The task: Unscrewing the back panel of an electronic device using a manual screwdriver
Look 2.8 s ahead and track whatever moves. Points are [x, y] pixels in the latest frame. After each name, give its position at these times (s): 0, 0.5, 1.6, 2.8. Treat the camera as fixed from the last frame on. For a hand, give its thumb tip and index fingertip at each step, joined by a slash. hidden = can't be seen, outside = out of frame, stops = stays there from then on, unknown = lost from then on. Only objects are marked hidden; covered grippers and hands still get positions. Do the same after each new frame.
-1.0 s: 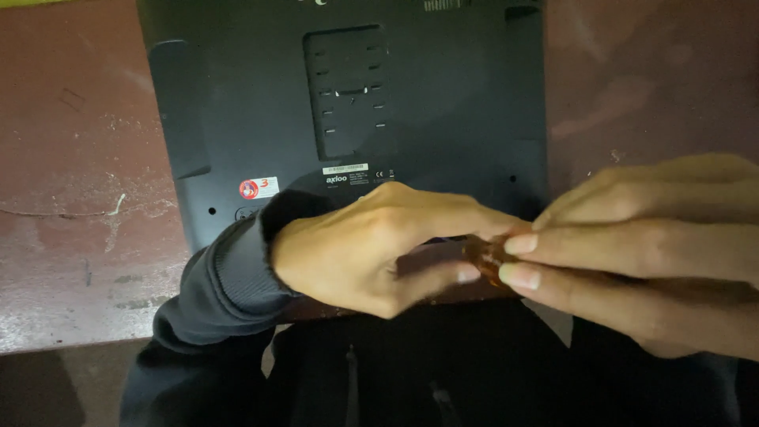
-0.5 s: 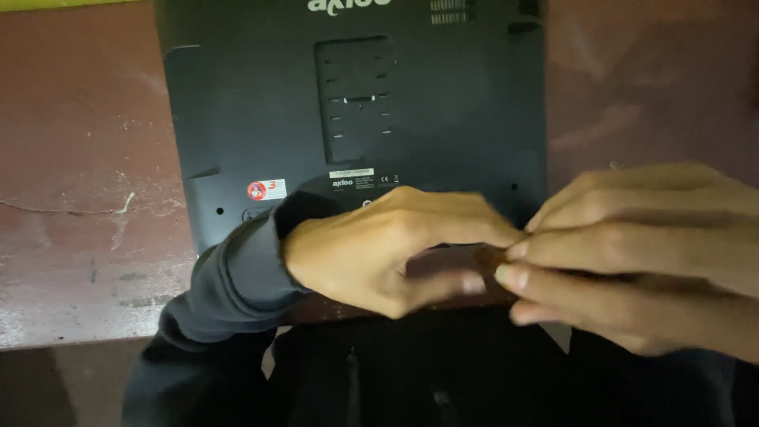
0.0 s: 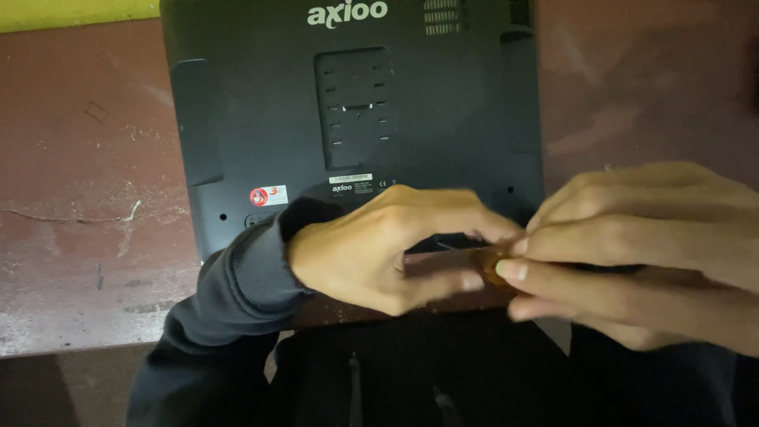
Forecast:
left hand: [488, 289]/[519, 239] [487, 291]/[510, 249] [494, 304]/[509, 249] [484, 286]/[510, 252]
right hand: [501, 316]/[509, 265] [491, 303]/[499, 253] [489, 324]/[541, 260] [506, 332]/[507, 268]

